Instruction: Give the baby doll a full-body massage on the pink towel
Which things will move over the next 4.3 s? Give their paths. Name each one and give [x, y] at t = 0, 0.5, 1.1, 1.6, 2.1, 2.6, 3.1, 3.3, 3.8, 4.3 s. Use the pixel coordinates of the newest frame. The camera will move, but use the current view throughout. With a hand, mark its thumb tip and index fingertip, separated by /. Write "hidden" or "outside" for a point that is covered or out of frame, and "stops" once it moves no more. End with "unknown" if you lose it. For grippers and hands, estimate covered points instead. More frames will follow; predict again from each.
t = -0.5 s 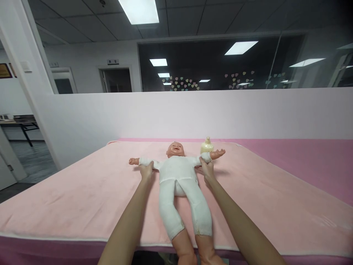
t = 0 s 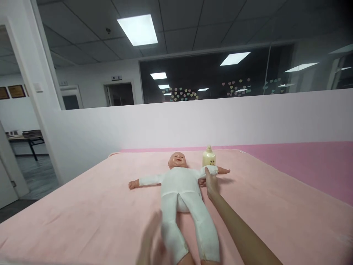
baby doll with white cloth body: [179, 190] [180, 187] [187, 192] [187, 192] [184, 189] [186, 191] [184, 189] [183, 188] [185, 188] [182, 189]
left hand: [167, 233]/[157, 206] [166, 237]/[147, 220] [182, 175]/[185, 169] [183, 176]/[185, 170] [188, 245]/[191, 244] [180, 180]/[180, 173] [180, 197]/[181, 194] [176, 190]/[176, 189] [172, 192]/[163, 180] [163, 219]/[159, 217]
right hand: [206, 168]/[204, 171] [204, 167]/[210, 163] [195, 175]/[196, 166] [196, 175]/[195, 167] [209, 169]/[211, 164] [199, 173]/[198, 163] [198, 174]/[195, 164] [198, 176]/[191, 166] [200, 173]/[198, 164] [205, 170]/[205, 165]

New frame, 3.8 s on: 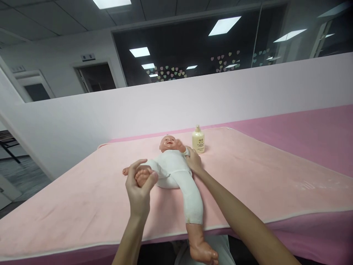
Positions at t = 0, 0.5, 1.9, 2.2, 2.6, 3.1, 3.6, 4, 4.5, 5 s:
left hand: [157, 176]/[148, 166] [151, 200]/[148, 199] [166, 166]/[165, 166] [169, 196]/[167, 189] [165, 167]/[164, 163] [163, 154]/[163, 154] [175, 183]/[175, 182] [148, 158]/[149, 162] [176, 195]/[178, 198] [178, 199]/[182, 200]
right hand: [189, 155]/[187, 147] [193, 151]/[193, 147] [188, 157]/[184, 150] [196, 151]/[195, 148] [187, 156]/[184, 150] [186, 158]/[183, 151] unknown

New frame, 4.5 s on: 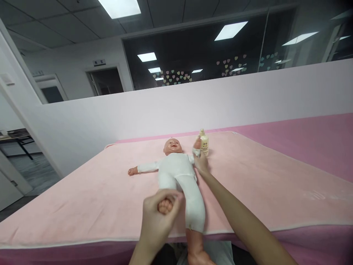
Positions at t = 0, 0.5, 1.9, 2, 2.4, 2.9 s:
left hand: [181, 195]/[182, 197] [183, 199]/[186, 200] [194, 207]/[197, 210] [195, 214]/[199, 217] [181, 196]/[184, 189] [155, 163]/[153, 162]
right hand: [195, 155]/[194, 152] [191, 155]/[191, 154] [191, 155]/[191, 154] [195, 152]/[196, 152] [209, 149]/[216, 149] [216, 154]/[225, 154]

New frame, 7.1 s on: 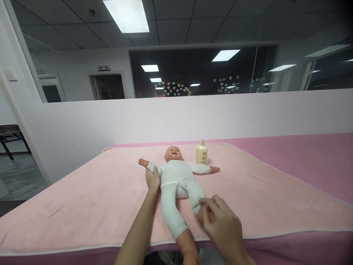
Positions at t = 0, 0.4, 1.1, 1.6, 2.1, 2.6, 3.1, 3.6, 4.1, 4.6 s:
left hand: [155, 168]/[153, 165] [163, 174]/[168, 165] stops
right hand: [209, 203]/[203, 201] [191, 162]/[188, 161] [191, 168]/[188, 168] [193, 164]/[188, 163] [202, 202]/[193, 200] [203, 194]/[195, 192] [201, 189]/[195, 186] [204, 184]/[200, 179] [195, 170]/[190, 169] [218, 192]/[213, 192]

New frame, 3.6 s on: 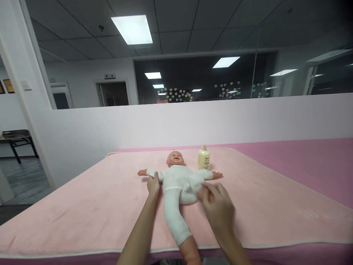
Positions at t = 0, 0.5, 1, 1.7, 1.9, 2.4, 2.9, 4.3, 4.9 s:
left hand: [157, 173]/[158, 174] [164, 173]/[162, 170] [154, 171]/[152, 172] [154, 173]/[150, 171] [146, 173]/[144, 172] [137, 173]/[137, 169] [138, 175]/[137, 171] [142, 176]/[139, 172] [142, 174]/[139, 172]
right hand: [206, 189]/[202, 184] [197, 175]/[192, 173] [220, 197]/[215, 197] [215, 168]/[217, 167] [219, 168]/[220, 169] [222, 166]/[218, 169] [216, 170]/[216, 168] [213, 168]/[218, 172] [214, 170]/[219, 172]

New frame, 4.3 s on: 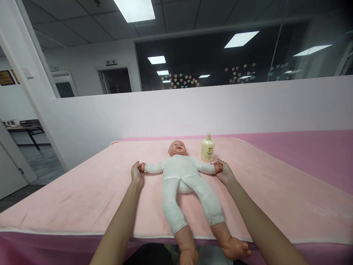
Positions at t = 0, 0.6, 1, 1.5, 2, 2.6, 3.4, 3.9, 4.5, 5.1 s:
right hand: [215, 159]/[220, 163] [217, 161]/[222, 163] [215, 157]/[219, 161] [214, 159]/[219, 162] [215, 160]/[216, 161] [213, 157]/[215, 160] [215, 161]/[215, 158] [214, 159]/[215, 158] [213, 157]/[213, 159] [214, 158]/[216, 159]

